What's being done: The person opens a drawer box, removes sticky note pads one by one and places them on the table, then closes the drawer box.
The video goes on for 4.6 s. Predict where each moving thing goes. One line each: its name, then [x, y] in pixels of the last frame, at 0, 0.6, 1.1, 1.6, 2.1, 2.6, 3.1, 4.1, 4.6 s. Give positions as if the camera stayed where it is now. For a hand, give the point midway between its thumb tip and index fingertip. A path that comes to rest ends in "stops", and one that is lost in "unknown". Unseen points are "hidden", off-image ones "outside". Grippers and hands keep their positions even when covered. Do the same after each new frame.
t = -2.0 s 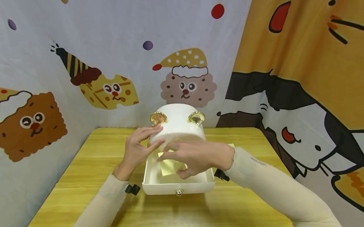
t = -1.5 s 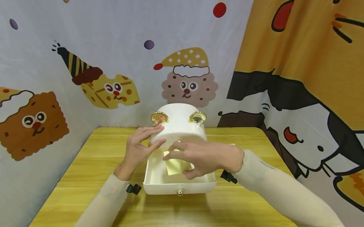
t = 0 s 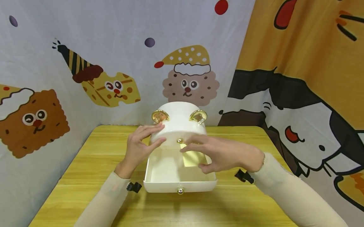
yellow sticky note pad: [193, 157] [198, 155] [202, 154] [205, 154] [209, 153] [213, 152] [216, 152] [222, 149] [224, 149]
right hand: [192, 160] [195, 158] [200, 158] [203, 157] [207, 157] [211, 156] [214, 154] [221, 151] [222, 150]

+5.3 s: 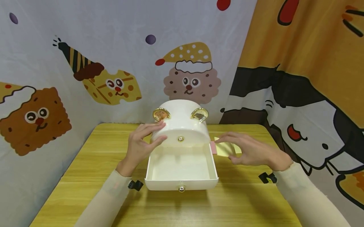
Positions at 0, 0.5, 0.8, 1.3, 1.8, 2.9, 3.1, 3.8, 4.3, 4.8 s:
yellow sticky note pad: [225, 148] [225, 152] [224, 154] [223, 156] [223, 159] [222, 163] stops
right hand: [223, 151] [224, 154] [223, 156] [224, 158] [222, 161] [222, 166] stops

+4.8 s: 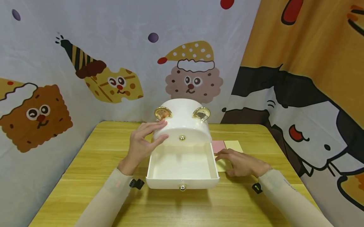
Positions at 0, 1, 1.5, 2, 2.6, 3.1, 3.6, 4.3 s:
right hand: [223, 168] [221, 163] [222, 159] [223, 157] [222, 161] [211, 173] [206, 179] [190, 192]

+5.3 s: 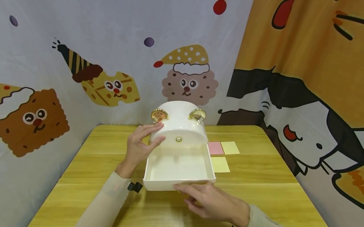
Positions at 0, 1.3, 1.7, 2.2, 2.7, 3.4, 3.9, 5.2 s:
white rectangular drawer with gold knob: [179, 170] [179, 166] [179, 163] [179, 160] [179, 157] [179, 152] stops
right hand: [181, 196] [179, 184] [179, 179] [178, 173] [178, 166] [178, 158] [178, 156] [179, 159]

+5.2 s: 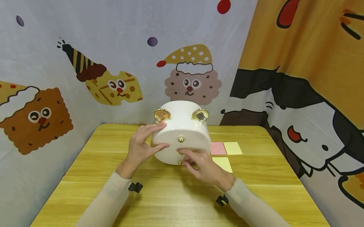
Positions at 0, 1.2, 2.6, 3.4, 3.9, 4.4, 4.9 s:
right hand: [181, 159] [183, 166] [180, 166] [180, 166] [180, 166] [183, 164] [182, 164]

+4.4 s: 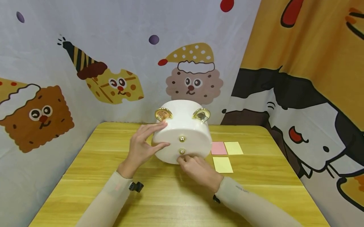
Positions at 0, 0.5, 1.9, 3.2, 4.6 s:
white rounded drawer with gold knob: [181, 160] [181, 160] [181, 162] [182, 167] [182, 171]
right hand: [184, 163] [183, 163] [184, 169] [188, 181] [188, 189]

